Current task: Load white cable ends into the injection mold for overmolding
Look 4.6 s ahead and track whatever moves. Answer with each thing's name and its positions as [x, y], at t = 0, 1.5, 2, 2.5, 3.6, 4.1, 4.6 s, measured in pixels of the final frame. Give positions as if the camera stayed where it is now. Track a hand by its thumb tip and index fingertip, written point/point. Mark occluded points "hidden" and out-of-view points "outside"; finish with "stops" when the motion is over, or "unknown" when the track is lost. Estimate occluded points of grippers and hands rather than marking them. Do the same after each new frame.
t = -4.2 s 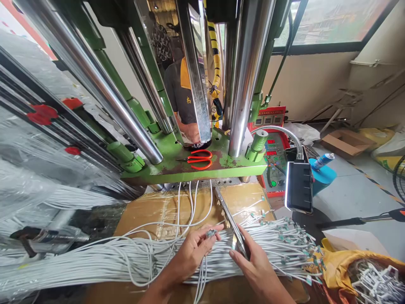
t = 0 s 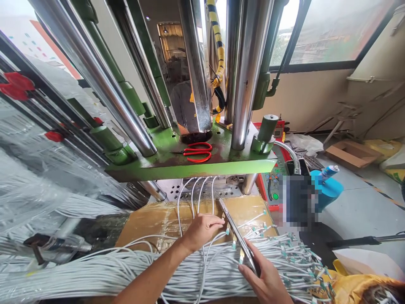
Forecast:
long steel fixture bar: hidden hidden hidden hidden [240, 223] [251, 214] [251, 214]
small bunch of white cables: [195, 198] [196, 204] [196, 202] [187, 197] [209, 244] [171, 239] [140, 217]
small bunch of white cables: [208, 249] [212, 237] [212, 237] [212, 237] hidden hidden [210, 248]
left hand: [222, 224]/[228, 225] [202, 190]/[201, 188] [201, 191]/[203, 189] [189, 185]/[196, 190] [213, 238]/[218, 247] [172, 237]/[173, 249] [126, 195]/[126, 192]

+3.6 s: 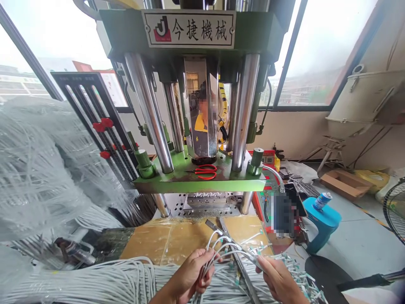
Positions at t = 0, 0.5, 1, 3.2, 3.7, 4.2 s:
long steel fixture bar: [241, 270] [241, 270] [234, 252] hidden hidden hidden
long steel fixture bar: [239, 247] [241, 232] stops
small bunch of white cables: [212, 252] [179, 247] [151, 227] [153, 216] stops
small bunch of white cables: hidden hidden [210, 267] [208, 216] stops
left hand: [215, 246]/[219, 259] [179, 246]/[179, 258] [141, 206]/[141, 204] [197, 200]/[195, 195] [184, 225]/[188, 230] [195, 201]/[193, 207]

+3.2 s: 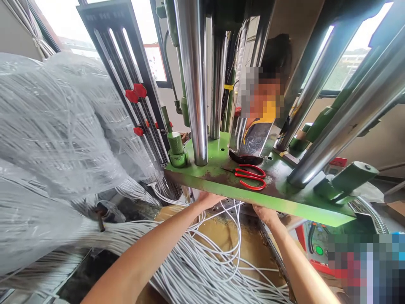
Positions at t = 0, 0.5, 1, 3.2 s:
small bunch of white cables: [233, 218] [236, 220] [233, 222] [233, 228]
left hand: [225, 198]/[222, 191] [207, 221]/[210, 228] [224, 202]/[219, 205] [236, 208]/[238, 208]

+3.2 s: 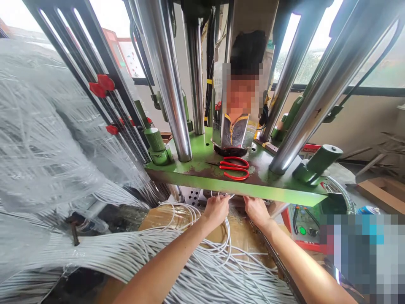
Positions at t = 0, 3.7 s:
long steel fixture bar: [277, 261] [267, 238]
small bunch of white cables: [225, 221] [216, 228]
left hand: [226, 202]/[229, 202] [221, 256]/[229, 257]
right hand: [249, 202]/[243, 196] [285, 268]/[277, 247]

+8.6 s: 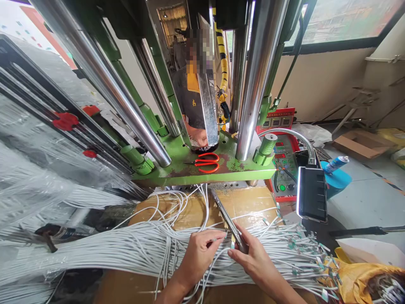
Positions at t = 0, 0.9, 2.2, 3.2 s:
long steel fixture bar: [228, 220] [228, 219] [232, 223] [240, 225]
left hand: [221, 238]/[229, 235] [218, 244]/[222, 236] [219, 226]/[228, 224] [221, 216]/[227, 217]
right hand: [229, 249]/[229, 223] [229, 247]/[229, 223] [235, 250]/[232, 224] [245, 254]/[241, 226]

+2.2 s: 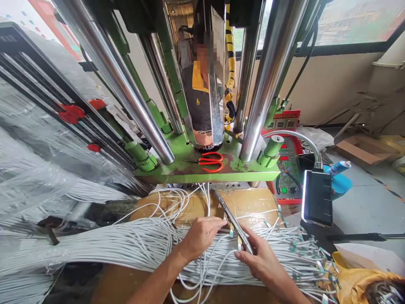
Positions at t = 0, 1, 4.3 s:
long steel fixture bar: [234, 223] [242, 226] [232, 218]
small bunch of white cables: [206, 199] [206, 199] [189, 188]
small bunch of white cables: [206, 258] [214, 254] [214, 231]
left hand: [220, 225]/[230, 224] [223, 216]/[229, 217] [192, 178]/[196, 179]
right hand: [236, 250]/[233, 225] [246, 255]/[243, 227] unknown

